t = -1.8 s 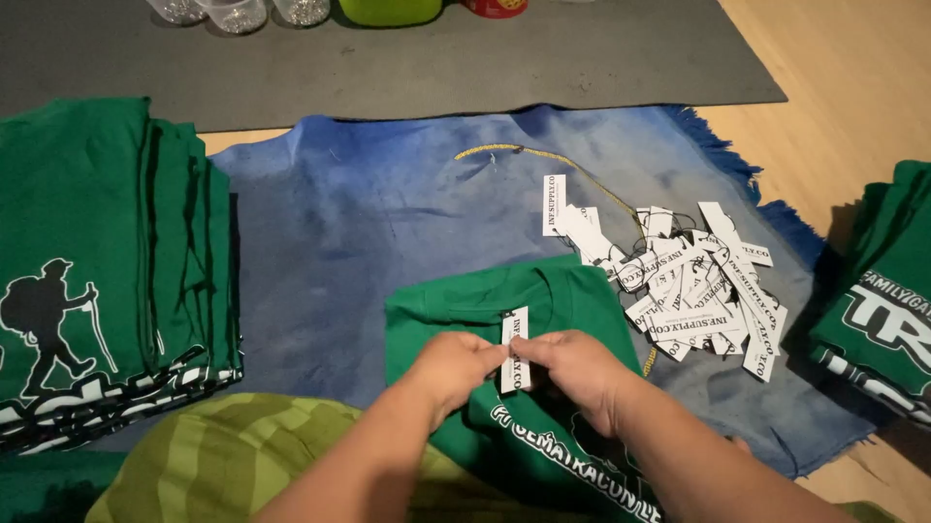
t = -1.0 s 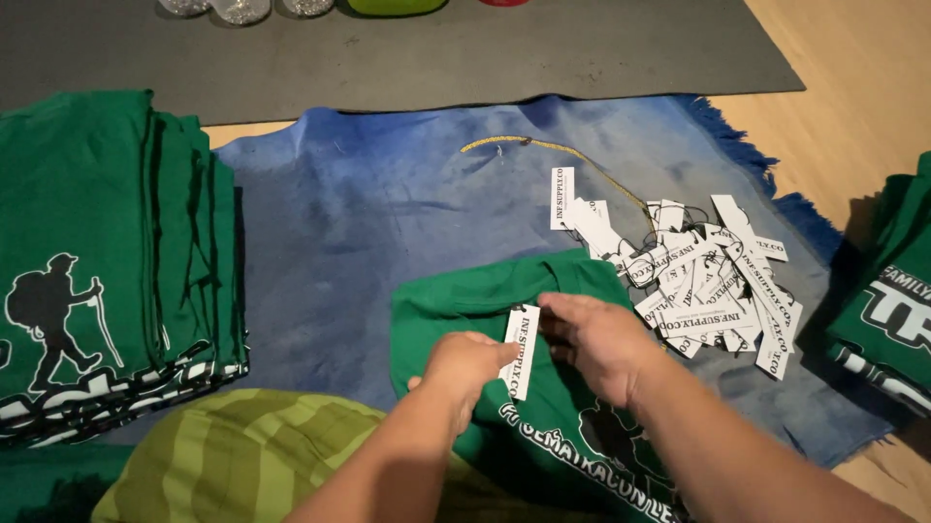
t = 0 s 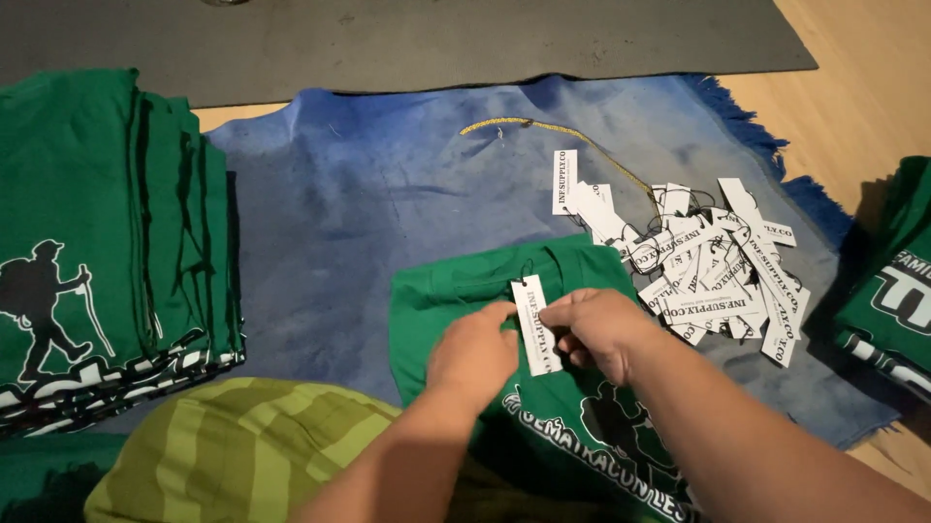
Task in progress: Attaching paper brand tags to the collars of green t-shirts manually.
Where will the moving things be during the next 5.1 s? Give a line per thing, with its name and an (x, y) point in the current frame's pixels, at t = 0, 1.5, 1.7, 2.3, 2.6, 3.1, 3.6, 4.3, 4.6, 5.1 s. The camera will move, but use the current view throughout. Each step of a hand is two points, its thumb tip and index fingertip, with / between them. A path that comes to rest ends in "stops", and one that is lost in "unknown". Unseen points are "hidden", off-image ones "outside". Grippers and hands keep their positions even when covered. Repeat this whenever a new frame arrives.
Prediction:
green printed t-shirt: (553, 395) (552, 391) (546, 387) (551, 387) (550, 384) (547, 381) (543, 391) (536, 368) (531, 355) (716, 321)
white paper brand tag: (537, 325) (521, 288) (516, 289) (526, 292) (525, 293) (526, 305) (525, 317) (507, 284) (509, 274) (730, 195)
left hand: (505, 335)/(511, 313) (490, 334)/(507, 320) (483, 325)/(499, 331) (481, 331)/(481, 321) (475, 326)/(482, 335) (446, 307)/(448, 275) (433, 310)/(428, 285) (447, 336)/(416, 340) (467, 354)/(452, 321) (694, 262)/(669, 236)
right hand: (540, 314)/(548, 316) (536, 297)/(538, 301) (536, 288)/(526, 292) (542, 308)/(556, 324) (534, 307)/(544, 320) (551, 298)/(551, 305) (588, 280)/(580, 269) (587, 332)/(598, 322) (562, 331)/(573, 322) (788, 281)/(800, 247)

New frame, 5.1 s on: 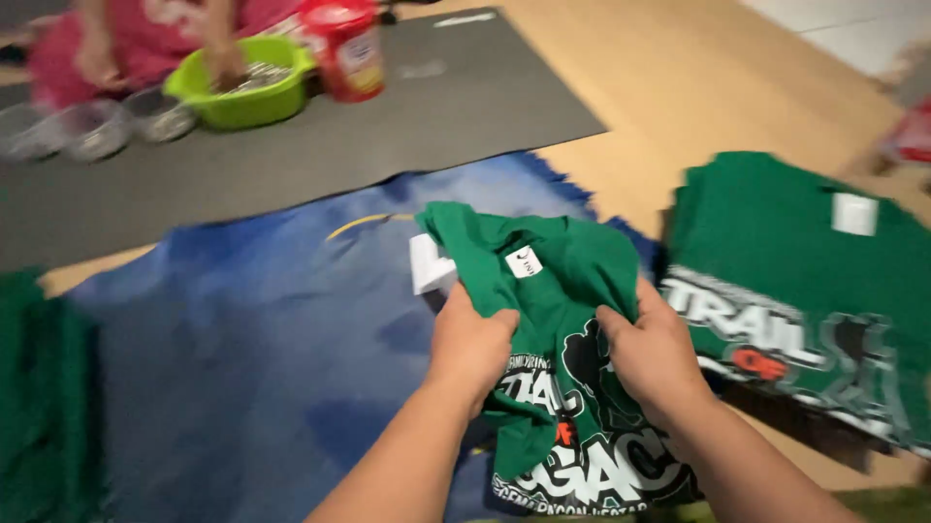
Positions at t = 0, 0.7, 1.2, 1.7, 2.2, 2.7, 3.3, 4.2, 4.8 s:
green printed t-shirt: (556, 363) (827, 322) (825, 325) (836, 340) (858, 326) (847, 326) (651, 288) stops
white paper brand tag: (524, 263) (877, 218) (882, 224) (888, 239) outside (919, 237) (919, 237) hidden hidden
left hand: (515, 321)/(500, 301) (719, 293)/(693, 286) (695, 311)/(687, 284) (727, 279)/(704, 242) (764, 264)/(744, 198) (692, 343)/(694, 333) (598, 389)/(587, 372) (25, 502)/outside outside
right hand: (593, 318)/(599, 288) outside outside outside outside (777, 308)/(850, 255) (748, 321)/(833, 275) (353, 407)/(355, 340) (51, 462)/(111, 396)

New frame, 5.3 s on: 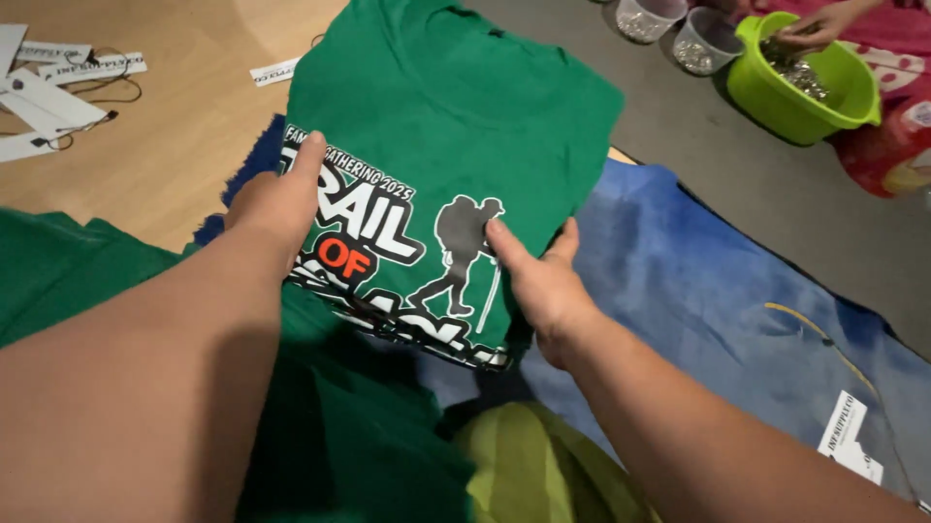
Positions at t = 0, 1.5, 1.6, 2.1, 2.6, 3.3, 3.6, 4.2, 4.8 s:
stack of folded green t-shirts: (436, 189) (454, 202) (454, 200) (476, 192) (724, 288) (858, 421) (859, 433) (922, 458) (922, 458)
green printed t-shirt: (436, 177) (453, 192) (453, 190) (479, 182) (737, 276) (881, 423) (881, 432) outside outside
left hand: (333, 134)/(285, 190) (325, 138)/(353, 190) (317, 138)/(350, 192) (352, 175)/(371, 201) (597, 246)/(579, 254) (693, 380)/(657, 343) (701, 389)/(656, 340) outside/(873, 470) outside/(808, 445)
right hand: (479, 214)/(562, 222) (573, 200)/(529, 235) (577, 195)/(538, 227) (584, 219)/(582, 221) (800, 334)/(800, 329) (903, 503)/(856, 498) (926, 518)/outside (801, 483)/(887, 438) outside

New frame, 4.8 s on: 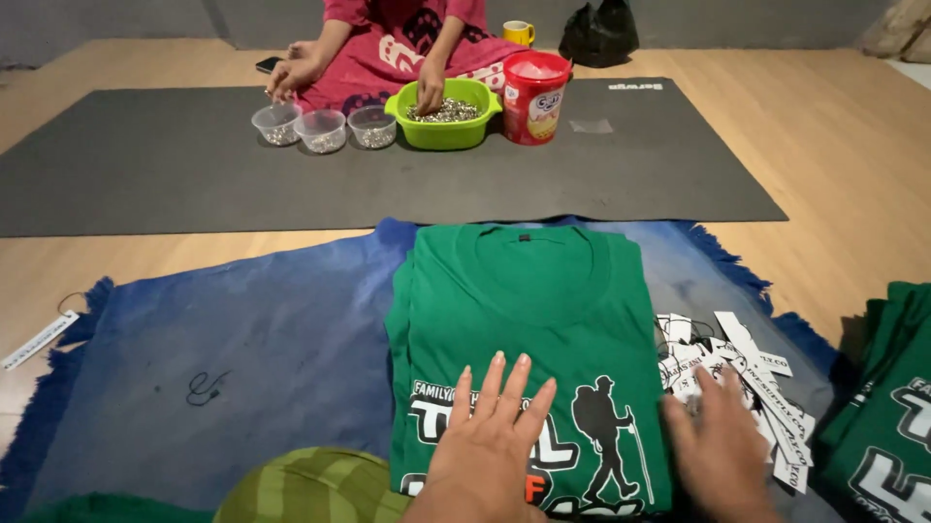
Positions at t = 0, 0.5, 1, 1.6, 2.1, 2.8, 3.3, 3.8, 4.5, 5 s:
white paper brand tag: (703, 428) (697, 430) (687, 461) (592, 338) (499, 361) (470, 378) (461, 370) (471, 373) (460, 363) (572, 452)
left hand: (543, 515)/(546, 382) (545, 518)/(539, 386) (538, 516)/(538, 383) (587, 369)/(568, 364) (525, 415)/(528, 402) (501, 388)/(506, 389) (487, 379)/(493, 382) (499, 386)/(508, 387) (485, 381)/(486, 382) (532, 498)/(541, 398)
right hand: (670, 406)/(702, 373) (726, 456)/(729, 445) (718, 458)/(707, 450) (620, 371)/(602, 370) (536, 398)/(518, 386) (595, 336)/(580, 320) (652, 346)/(641, 330) (545, 394)/(529, 356) (654, 306)/(659, 330) (617, 324)/(621, 347)

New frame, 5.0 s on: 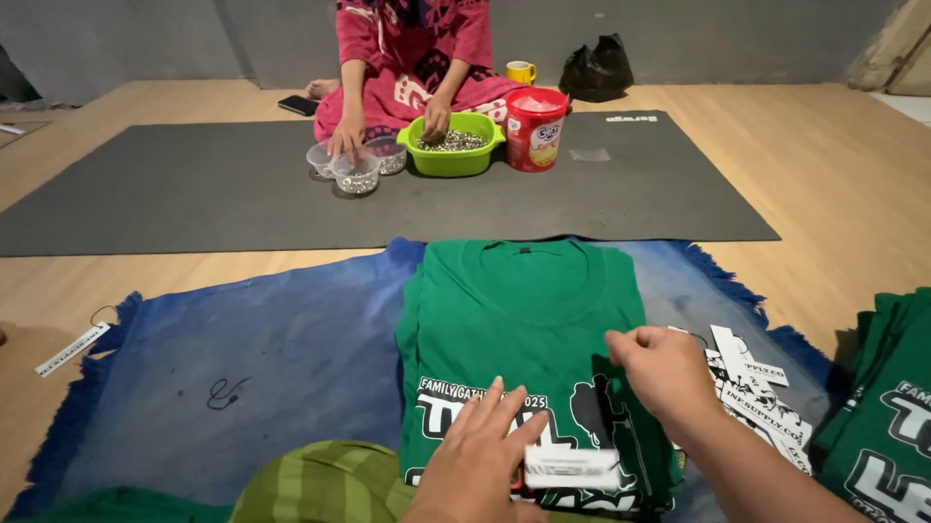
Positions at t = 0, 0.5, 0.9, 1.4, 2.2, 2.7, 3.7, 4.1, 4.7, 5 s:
green printed t-shirt: (531, 370) (531, 370) (530, 364) (535, 434) (549, 459) (549, 456) (544, 464) stops
white paper brand tag: (572, 468) (629, 461) (648, 475) (672, 493) outside outside (650, 502) stops
left hand: (534, 517)/(541, 416) (532, 503)/(555, 434) (555, 438)/(545, 436) (591, 461)/(579, 457) (524, 362)/(520, 337) (561, 360)/(538, 350) (542, 361)/(526, 347) (534, 358)/(522, 346) (539, 367)/(518, 347) (534, 357)/(522, 342)
right hand: (614, 343)/(618, 366) (619, 338)/(608, 313) (604, 350)/(597, 325) (585, 347)/(576, 338) (569, 371)/(571, 375) (567, 357)/(561, 360) (549, 352)/(546, 355) stops

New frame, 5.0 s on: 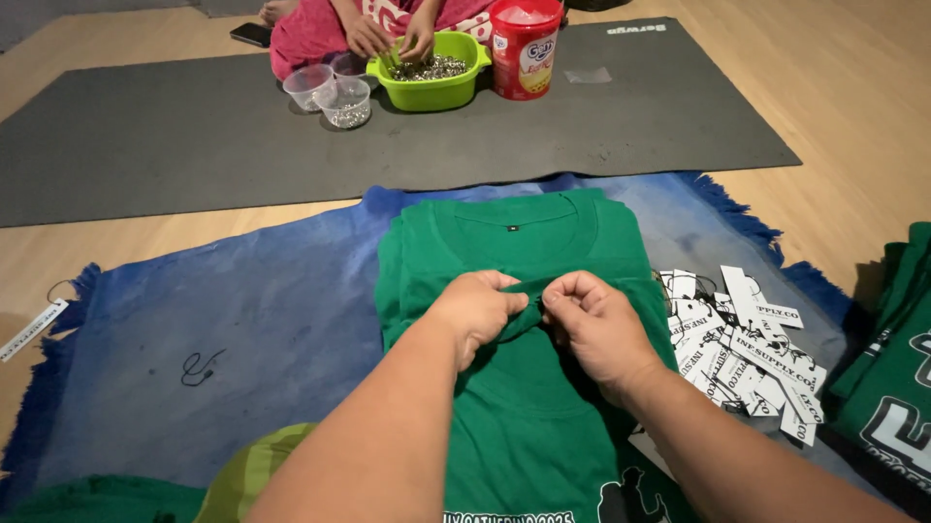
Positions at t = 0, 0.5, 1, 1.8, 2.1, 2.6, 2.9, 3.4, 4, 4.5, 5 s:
left hand: (527, 303)/(516, 287) (526, 313)/(517, 288) (545, 316)/(523, 296) (541, 313)/(520, 296) (542, 320)/(522, 293) (549, 326)/(522, 295) (539, 325)/(520, 295) (509, 320)/(538, 317) (540, 329)/(526, 323) (531, 319)/(529, 322) (516, 297)/(516, 309)

